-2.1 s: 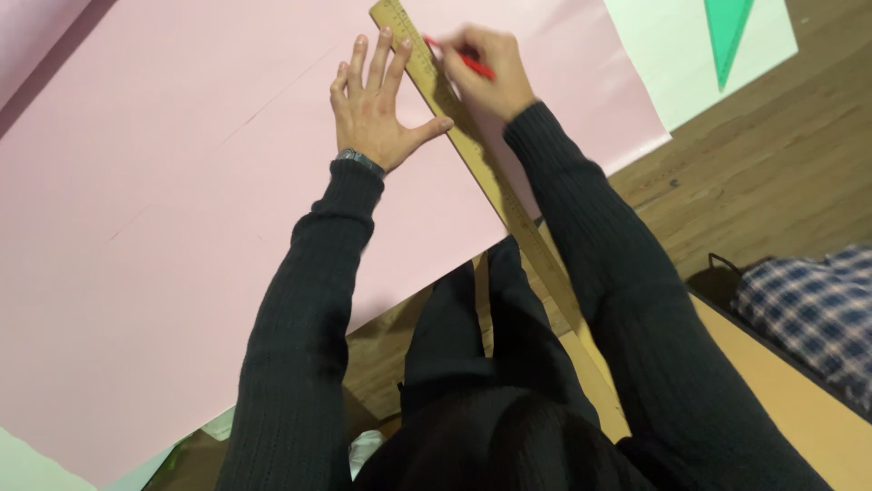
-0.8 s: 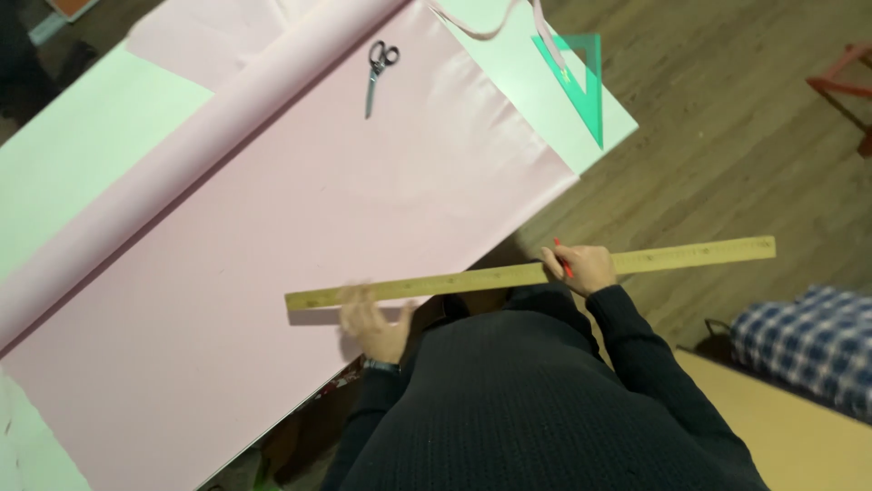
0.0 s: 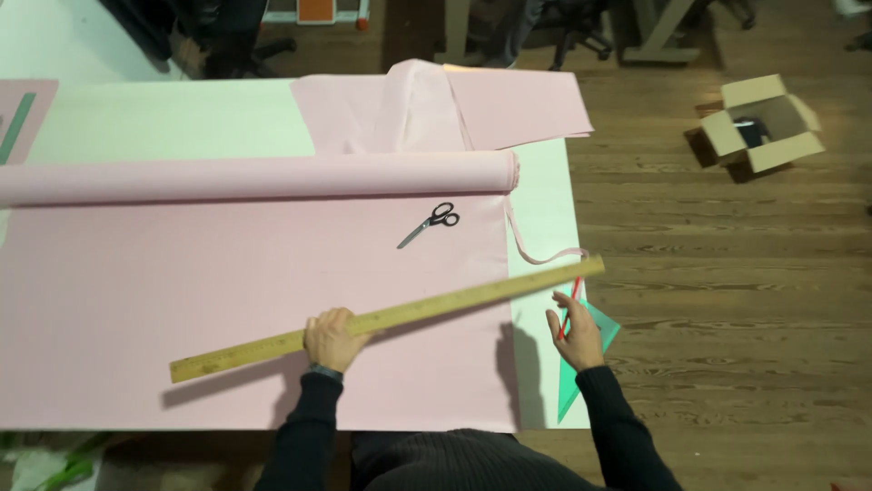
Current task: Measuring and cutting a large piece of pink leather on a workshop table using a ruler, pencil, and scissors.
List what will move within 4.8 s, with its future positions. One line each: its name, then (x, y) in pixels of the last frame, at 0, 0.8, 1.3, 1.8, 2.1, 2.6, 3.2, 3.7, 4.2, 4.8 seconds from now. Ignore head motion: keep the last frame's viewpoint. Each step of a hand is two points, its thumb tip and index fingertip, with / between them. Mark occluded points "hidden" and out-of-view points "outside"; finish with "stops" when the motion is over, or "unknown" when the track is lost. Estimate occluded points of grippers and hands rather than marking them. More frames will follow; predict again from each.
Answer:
long wooden ruler: (392, 316) (215, 227) (212, 211) (212, 211) (212, 211) (212, 211) (212, 211) hidden hidden hidden
red pencil: (571, 307) (437, 270) (352, 239) (340, 217) (340, 217) (340, 217) (340, 217) hidden hidden hidden
black-handled scissors: (429, 222) (429, 222) (429, 222) (426, 223) (427, 226) (486, 268) (586, 291) (565, 257) (558, 248) (557, 252)
left hand: (378, 331)/(351, 330) (219, 231)/(185, 228) (236, 242)/(212, 228) (230, 228)/(198, 218) (310, 302)/(283, 287) (442, 468)/(417, 474) (499, 412)/(510, 436) (521, 393)/(516, 405) (509, 350)/(502, 352) (517, 272)/(518, 276)
right hand: (548, 313)/(557, 295) (409, 310)/(426, 272) (354, 258)/(358, 244) (452, 218)/(449, 210) (449, 239)/(452, 232) (500, 283)/(507, 283) (593, 315)/(592, 316) (584, 258)/(560, 253) (571, 249)/(579, 255) (570, 258)/(584, 257)

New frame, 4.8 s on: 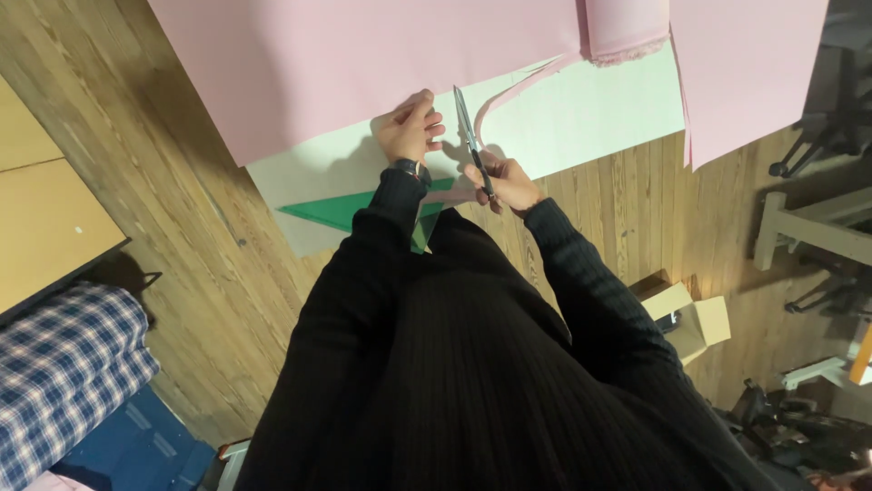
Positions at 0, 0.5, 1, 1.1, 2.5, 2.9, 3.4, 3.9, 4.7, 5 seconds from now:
black-handled scissors: (473, 145) (470, 136) (467, 132) (466, 136) (466, 137) (464, 131) (463, 126) (460, 112) (449, 74) (445, 58)
left hand: (430, 92)/(429, 99) (427, 87)/(430, 103) (427, 95)/(426, 108) (439, 107)/(432, 101) (435, 123)/(444, 87) (431, 123)/(442, 86) (433, 125)/(443, 88) (436, 123)/(443, 86) (439, 123)/(439, 88) (439, 123)/(435, 87)
right hand: (468, 167)/(477, 186) (465, 162)/(474, 176) (459, 159)/(473, 176) (459, 161)/(469, 178) (456, 161)/(470, 182) (455, 158)/(473, 181) (453, 151)/(473, 176) (450, 138)/(470, 164) (438, 103)/(460, 131) (434, 87)/(455, 117)

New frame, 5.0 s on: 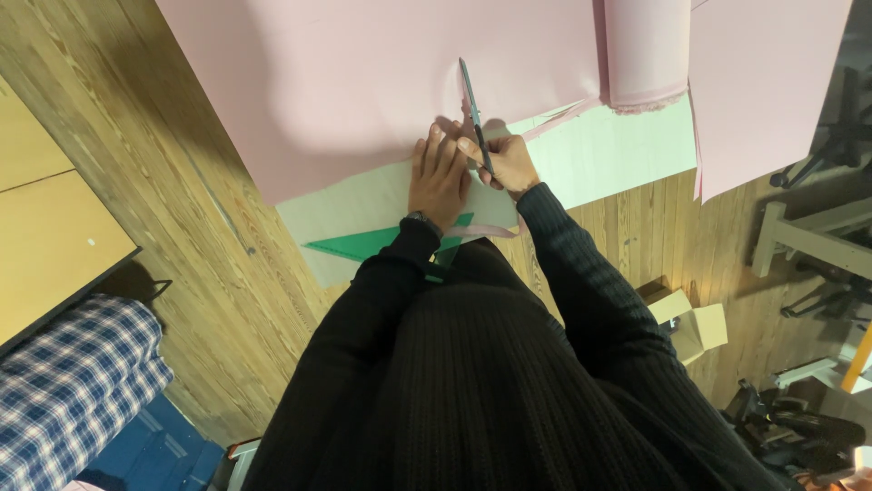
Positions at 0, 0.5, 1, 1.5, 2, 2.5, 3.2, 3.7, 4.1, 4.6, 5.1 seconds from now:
black-handled scissors: (476, 116) (468, 89) (463, 60) (457, 33) (451, 11) outside outside outside outside outside outside
right hand: (463, 142)/(481, 167) (456, 118)/(473, 145) (448, 88)/(459, 115) (443, 63)/(457, 91) (436, 40)/(452, 74) (432, 16)/(453, 52) outside/(446, 13) outside outside outside outside

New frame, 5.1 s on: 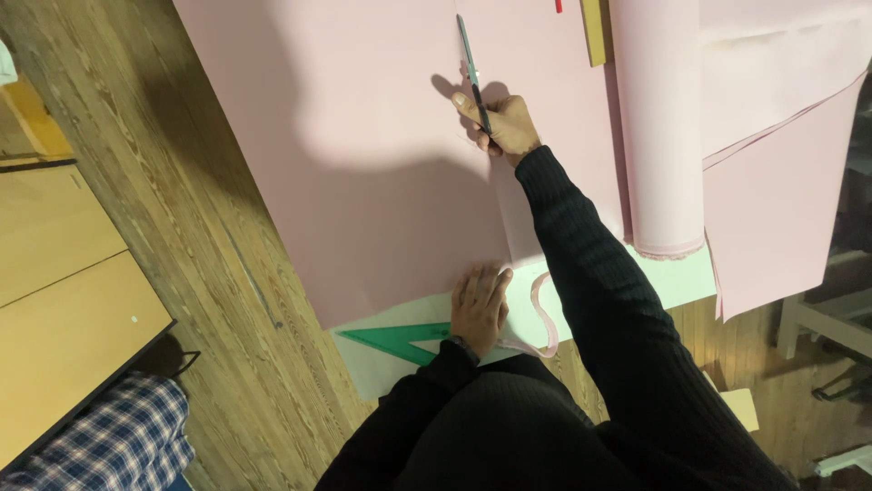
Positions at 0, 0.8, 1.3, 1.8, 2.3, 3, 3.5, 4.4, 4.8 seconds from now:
black-handled scissors: (473, 78) (464, 32) (459, 6) outside outside outside outside outside outside
left hand: (502, 298)/(506, 272) (503, 294)/(507, 270) (503, 295)/(506, 269) (502, 294)/(506, 268) (502, 294)/(505, 266) (500, 296)/(504, 268) (447, 236)/(436, 208) (341, 126)/(342, 39) (338, 124)/(349, 49)
right hand: (457, 97)/(481, 127) (448, 54)/(473, 88) (441, 28)/(469, 65) (436, 0)/(465, 40) outside/(458, 11) outside outside outside outside

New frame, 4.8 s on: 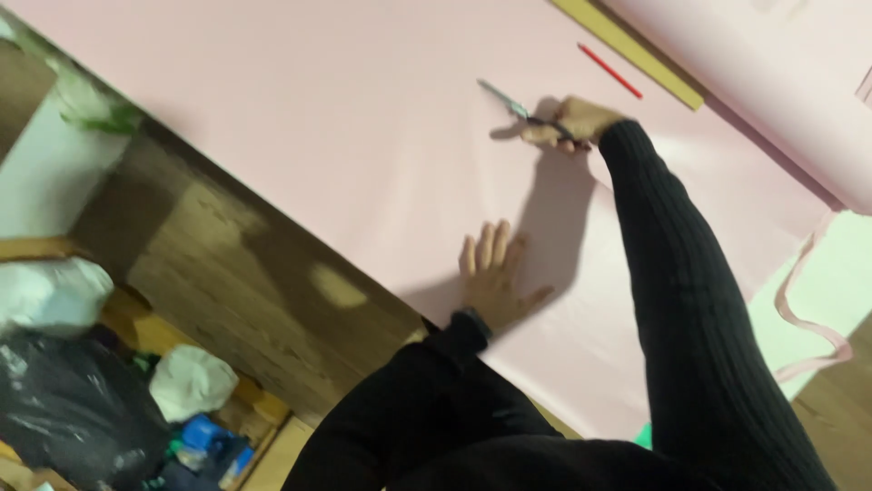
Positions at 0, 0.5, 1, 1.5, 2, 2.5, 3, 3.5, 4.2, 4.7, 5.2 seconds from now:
black-handled scissors: (523, 115) (532, 123) (530, 137) (524, 136) (511, 130) (504, 126) (495, 117) (487, 110) (479, 104) (465, 88) (460, 86)
left hand: (549, 288)/(517, 231) (476, 187)/(467, 161) (461, 199)/(501, 166) (457, 199)/(497, 166) (455, 199)/(496, 165) (455, 198)/(494, 167) (456, 201)/(492, 169) (454, 200)/(488, 171) (453, 205)/(482, 176) (458, 197)/(497, 161) (458, 201)/(496, 165)
right hand: (526, 139)/(558, 147) (535, 157)/(563, 161) (530, 173)/(560, 172) (526, 172)/(556, 171) (509, 162)/(543, 164) (503, 156)/(535, 162) (492, 148)/(529, 151) (486, 141)/(522, 146) (482, 133)/(509, 139) (461, 116)/(493, 126) (455, 116)/(492, 121)

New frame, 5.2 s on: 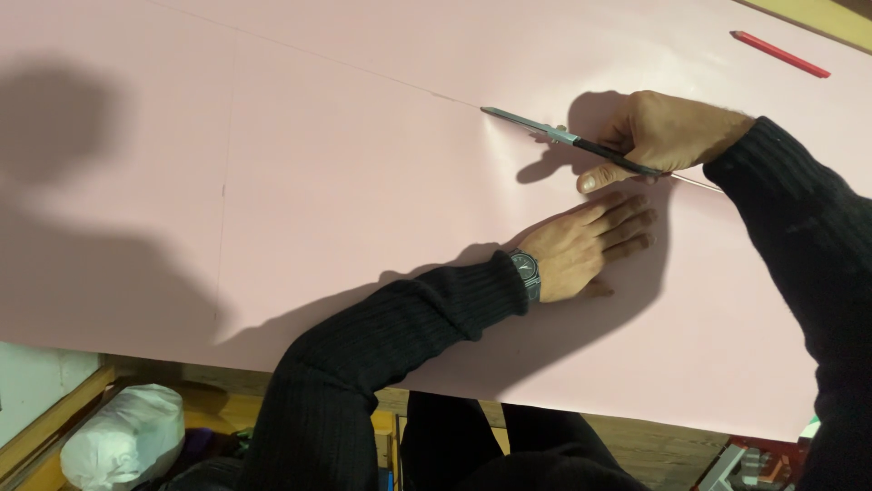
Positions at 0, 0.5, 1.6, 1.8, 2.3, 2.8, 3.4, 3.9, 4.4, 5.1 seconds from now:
black-handled scissors: (565, 138) (545, 127) (503, 111) (497, 110) (471, 100) (452, 92) (413, 79) (386, 70) (359, 60) (318, 48)
left hand: (611, 290)/(644, 226) (599, 275)/(638, 214) (618, 297)/(658, 234) stops
right hand: (583, 193)/(630, 177) (561, 182)/(618, 173) (523, 170)/(577, 159) (516, 169)/(567, 158) (489, 160)/(550, 148) (473, 153)/(526, 142) (434, 139)/(495, 130) (415, 132)/(478, 119) (385, 123)/(453, 111) (345, 112)/(412, 95)

